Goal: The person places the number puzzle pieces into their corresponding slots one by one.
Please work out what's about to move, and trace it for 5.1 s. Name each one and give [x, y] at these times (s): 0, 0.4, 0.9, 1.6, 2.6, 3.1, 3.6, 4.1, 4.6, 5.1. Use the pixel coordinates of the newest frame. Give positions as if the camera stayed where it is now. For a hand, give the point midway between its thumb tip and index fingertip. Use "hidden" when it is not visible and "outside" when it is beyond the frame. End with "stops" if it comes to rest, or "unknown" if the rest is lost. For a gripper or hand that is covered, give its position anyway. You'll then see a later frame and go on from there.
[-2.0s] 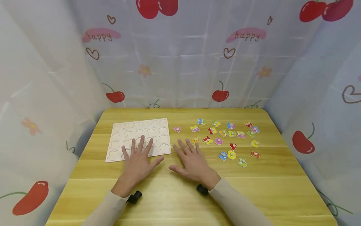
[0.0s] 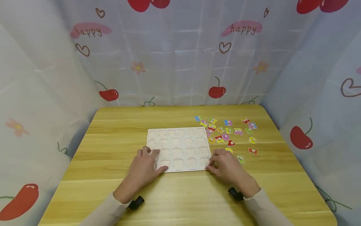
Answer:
pink number 0 piece: [226, 137] [226, 137] [225, 137] [210, 133] [156, 134] stops
left hand: [164, 160] [167, 160] [156, 159] stops
right hand: [210, 170] [219, 153] [229, 138] [215, 132] [158, 134] [155, 134] [160, 133] [181, 132] [206, 133] [220, 132]

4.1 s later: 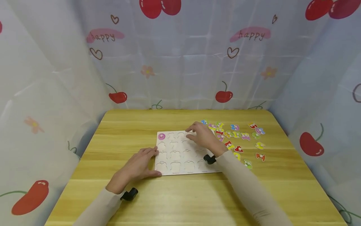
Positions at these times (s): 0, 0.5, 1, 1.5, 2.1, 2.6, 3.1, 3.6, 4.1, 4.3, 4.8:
right hand: [188, 135] [213, 137] [227, 136] [233, 137] [252, 140] [265, 139] [266, 138] [260, 137] [251, 138] stops

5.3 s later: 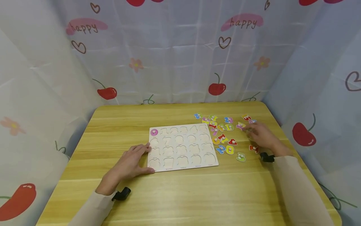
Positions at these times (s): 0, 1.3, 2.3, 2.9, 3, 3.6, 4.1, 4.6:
red-orange number 1 piece: [254, 149] [215, 134] [165, 133] stops
right hand: [247, 132] [215, 135] [166, 132] [165, 133] [166, 133] [184, 132] [215, 135] [232, 144]

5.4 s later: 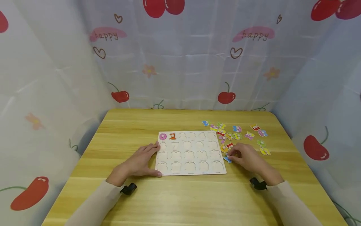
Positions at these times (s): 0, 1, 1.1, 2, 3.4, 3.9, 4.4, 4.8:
blue number 2 piece: [228, 158] [191, 138] [188, 137] [182, 136] stops
green number 3 piece: [249, 167] [249, 167] [249, 167] [249, 167] [249, 167] [248, 167] [241, 159] [222, 148]
right hand: [229, 157] [191, 138] [189, 137] [183, 135] [246, 162] [248, 166] [244, 159] [223, 147]

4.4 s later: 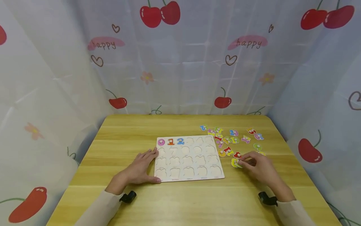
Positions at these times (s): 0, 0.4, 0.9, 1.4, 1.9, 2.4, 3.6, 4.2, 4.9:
green number 3 piece: [238, 163] [219, 152] [196, 143] [190, 141] stops
red number 4 piece: [237, 155] [237, 155] [237, 155] [237, 155] [237, 155] [237, 155] [236, 155] [237, 152] [217, 142]
right hand: [240, 162] [220, 152] [197, 143] [191, 141] [191, 141] [194, 141] [237, 154] [240, 154] [218, 141]

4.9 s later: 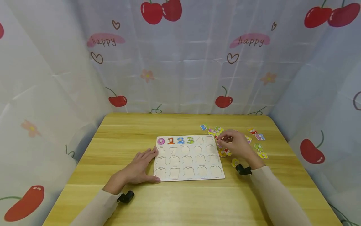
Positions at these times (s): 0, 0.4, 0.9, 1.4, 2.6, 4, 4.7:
red number 4 piece: [218, 142] [204, 139] [199, 140] stops
yellow number 5 piece: [263, 155] [263, 155] [263, 155] [263, 155] [263, 155] [260, 155] [249, 147]
right hand: [219, 141] [205, 140] [199, 140] [200, 141] [221, 140] [263, 157] [251, 147]

